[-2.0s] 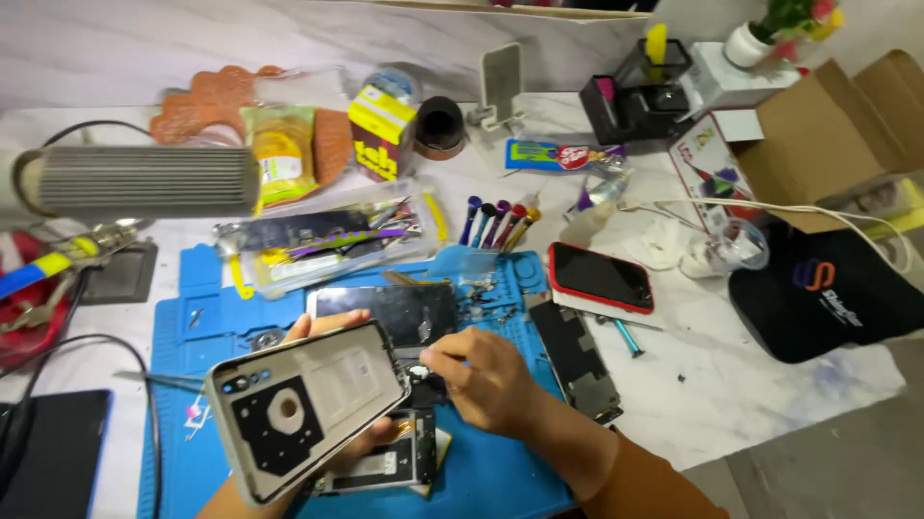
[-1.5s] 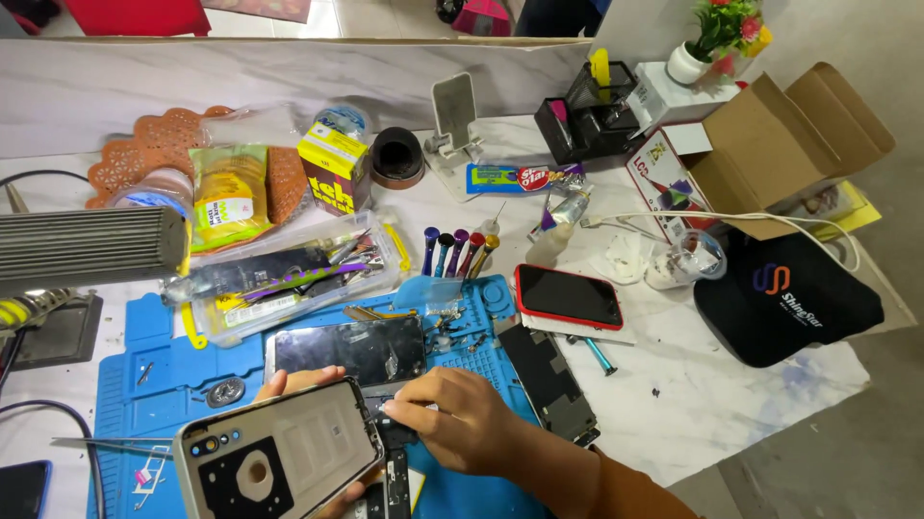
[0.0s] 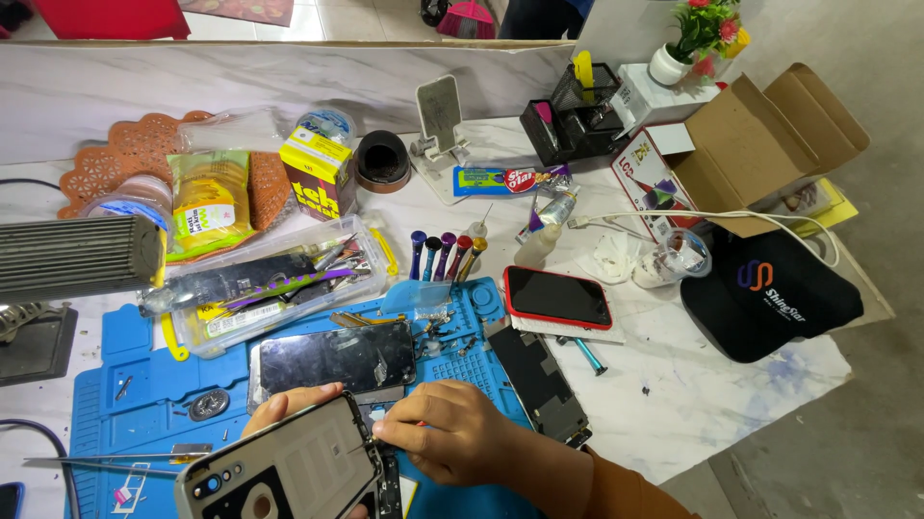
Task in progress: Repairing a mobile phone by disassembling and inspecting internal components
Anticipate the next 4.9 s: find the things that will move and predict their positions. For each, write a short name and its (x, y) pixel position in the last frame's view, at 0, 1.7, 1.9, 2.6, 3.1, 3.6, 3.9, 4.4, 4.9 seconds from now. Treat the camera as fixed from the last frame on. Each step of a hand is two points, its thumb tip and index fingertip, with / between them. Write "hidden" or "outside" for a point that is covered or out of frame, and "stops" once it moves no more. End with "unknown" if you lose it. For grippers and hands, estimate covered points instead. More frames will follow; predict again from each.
phone back cover: (282, 469) hidden (250, 446) (242, 435) (269, 455) (338, 469) (344, 431) stops
gold-handled craft knife: (387, 434) (449, 412) (446, 400) (392, 385) (403, 387) (401, 385) (426, 381) (429, 388) (431, 390)
right hand: (407, 434)/(381, 433) (423, 386)/(388, 383) (430, 366)/(423, 341) (415, 394)/(392, 371) (408, 392)/(375, 387) (398, 395)/(387, 394) (396, 398)/(384, 399) (391, 410)/(375, 404) (394, 413)/(376, 407)

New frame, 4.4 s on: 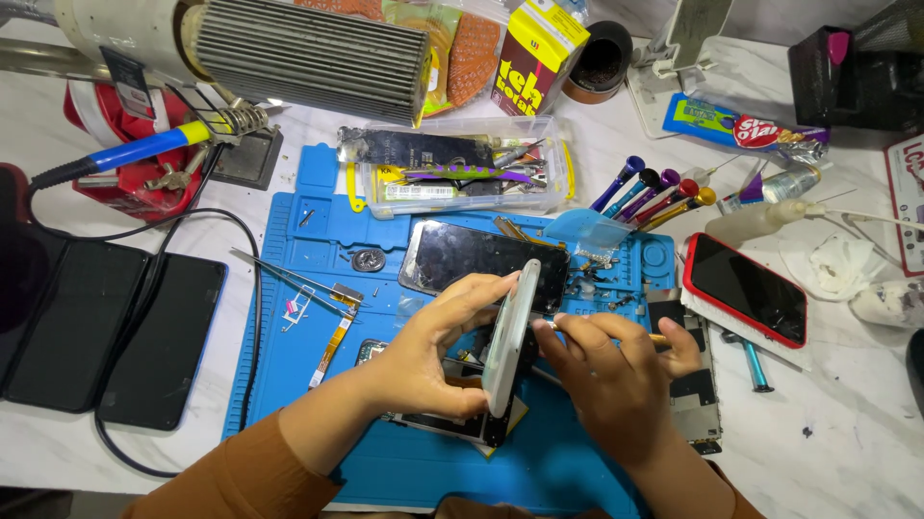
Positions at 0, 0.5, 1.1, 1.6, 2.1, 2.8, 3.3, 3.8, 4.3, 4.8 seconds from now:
phone back cover: (511, 337) (515, 340) (511, 334) (508, 331) (502, 331) (506, 341) (506, 340) (504, 335) (433, 309) (455, 325)
left hand: (492, 393)/(520, 281) (497, 393)/(523, 282) (495, 393)/(522, 283) (503, 392)/(524, 281) (504, 396)/(527, 287) (505, 406)/(532, 295) (505, 406)/(530, 292) (505, 405)/(529, 294) (480, 387)/(486, 247) (504, 384)/(509, 283)
right hand: (548, 337)/(536, 325) (550, 342)/(536, 329) (545, 340)/(541, 328) (548, 342)/(536, 329) (552, 342)/(537, 329) (558, 337)/(544, 327) (558, 336)/(543, 325) (551, 340)/(541, 326) (588, 328)/(559, 326) (591, 342)/(584, 295)

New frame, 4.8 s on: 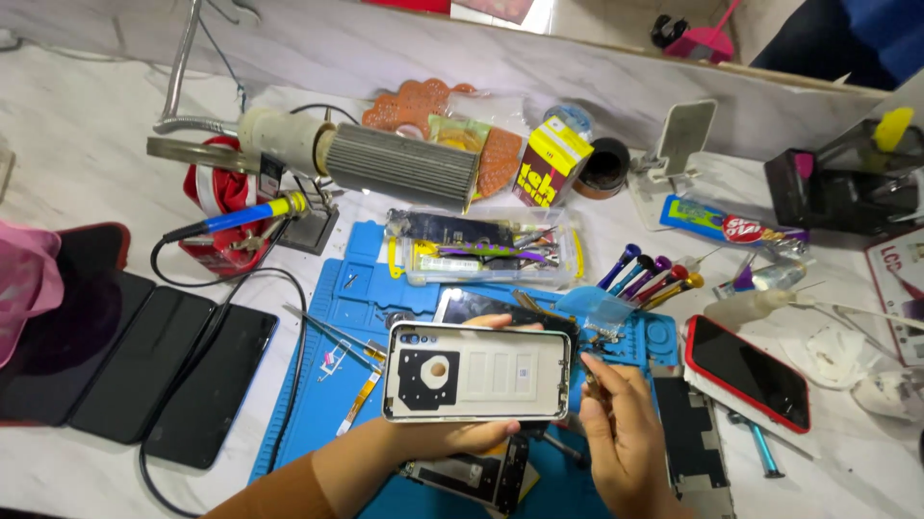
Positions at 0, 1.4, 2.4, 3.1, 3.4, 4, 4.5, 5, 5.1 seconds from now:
phone back cover: (478, 372) (534, 359) (523, 358) (517, 349) (517, 347) (528, 338) (543, 355) (537, 349) (534, 346)
gold-handled craft knife: (593, 386) (632, 363) (637, 349) (601, 363) (633, 373) (609, 349) stops
left hand: (518, 426)/(524, 339) (485, 341)/(537, 343) (459, 349)/(517, 319) (458, 333)/(508, 307) (457, 327)/(507, 305) (477, 376)/(521, 332) (501, 403)/(546, 365) (489, 396)/(540, 363) (485, 391)/(535, 360)
right hand: (596, 402)/(589, 358) (626, 370)/(627, 337) (624, 368)/(633, 322) (602, 370)/(599, 349) (621, 364)/(619, 346) (624, 363)/(608, 341) (617, 367)/(605, 340) stops

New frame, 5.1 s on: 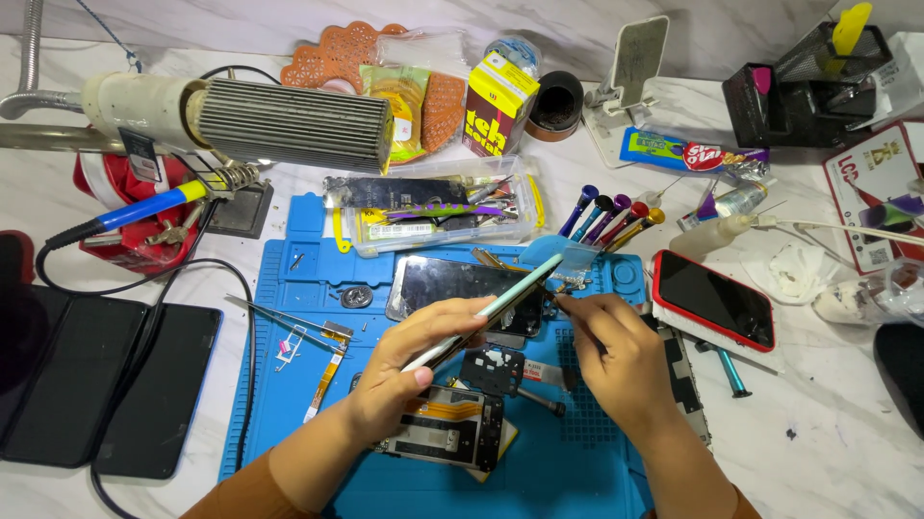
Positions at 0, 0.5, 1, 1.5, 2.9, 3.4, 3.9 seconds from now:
phone back cover: (482, 314) (482, 323) (499, 323) (472, 329) (462, 339) (515, 319) (500, 299)
gold-handled craft knife: (567, 306) (577, 325) (602, 325) (592, 332) (579, 342) (620, 307) (567, 313)
left hand: (430, 372)/(487, 328) (437, 369)/(487, 319) (420, 359)/(474, 301) (487, 374)/(496, 342) (480, 380)/(492, 333) (479, 392)/(513, 362) (479, 344)/(493, 345)
right hand: (579, 319)/(563, 298) (567, 328)/(568, 319) (575, 328)/(571, 322) (565, 342)/(573, 315) (543, 362)/(568, 331) (596, 307)/(604, 296) (570, 332)/(559, 300)

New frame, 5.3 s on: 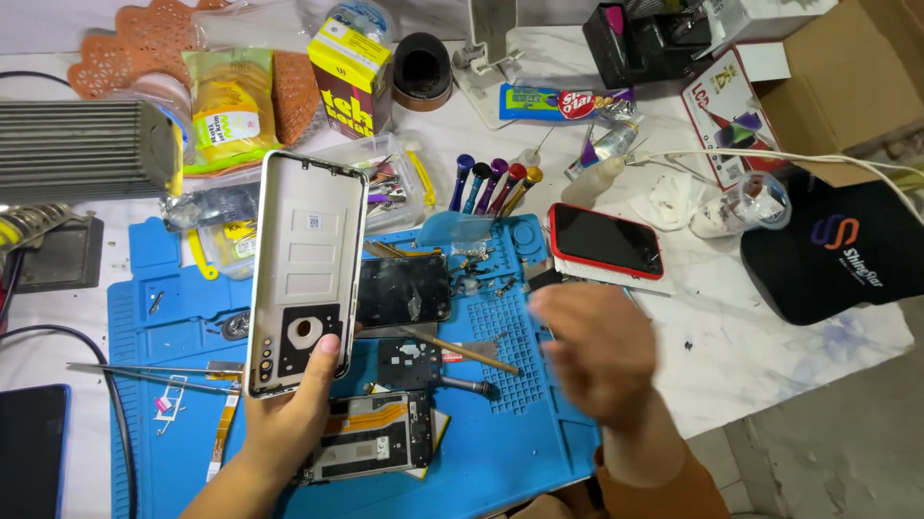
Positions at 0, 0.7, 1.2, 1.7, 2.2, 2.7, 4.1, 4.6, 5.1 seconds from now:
phone back cover: (306, 272) (315, 275) (318, 276) (320, 277) (323, 277) (324, 278) (324, 269) (358, 294) (385, 303)
gold-handled craft knife: (462, 350) (462, 350) (462, 350) (462, 350) (462, 350) (462, 350) (436, 348) (444, 334) (425, 319)
left hand: (335, 344)/(314, 302) (337, 344)/(319, 302) (333, 340)/(329, 307) (335, 343)/(329, 311) (336, 344)/(333, 313) (340, 344)/(334, 314) (338, 344)/(345, 343) (334, 356)/(354, 315) (356, 358)/(365, 314)
right hand: (523, 349)/(512, 325) (752, 217)/(788, 131) (703, 164)/(683, 162) (830, 198)/(728, 158) (684, 195)/(686, 173) (659, 223)/(646, 183) (443, 360)/(435, 340) (468, 352)/(451, 318) (458, 326)/(425, 309)

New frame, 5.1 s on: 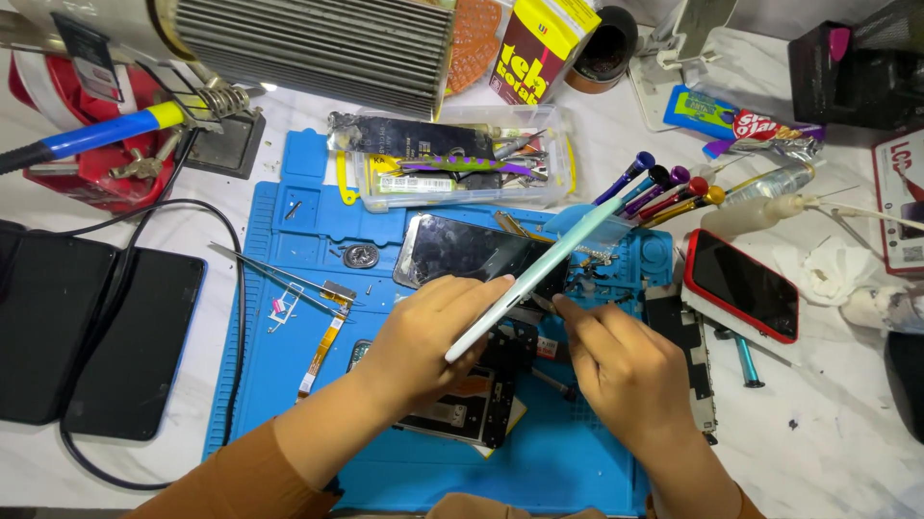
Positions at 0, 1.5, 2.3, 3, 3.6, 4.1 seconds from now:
phone back cover: (531, 280) (548, 294) (542, 293) (529, 279) (522, 269) (523, 270)
gold-handled craft knife: (557, 307) (593, 284) (579, 293) (574, 273) (570, 269) (565, 269)
left hand: (484, 324)/(510, 285) (495, 323)/(528, 293) (485, 323)/(515, 295) (478, 311)/(502, 289) (473, 306)/(491, 284) (476, 305)/(493, 286)
right hand: (583, 324)/(558, 296) (637, 306)/(608, 291) (616, 313)/(598, 311) (603, 296)/(580, 280) (602, 288)/(578, 275) (599, 289)/(570, 280)

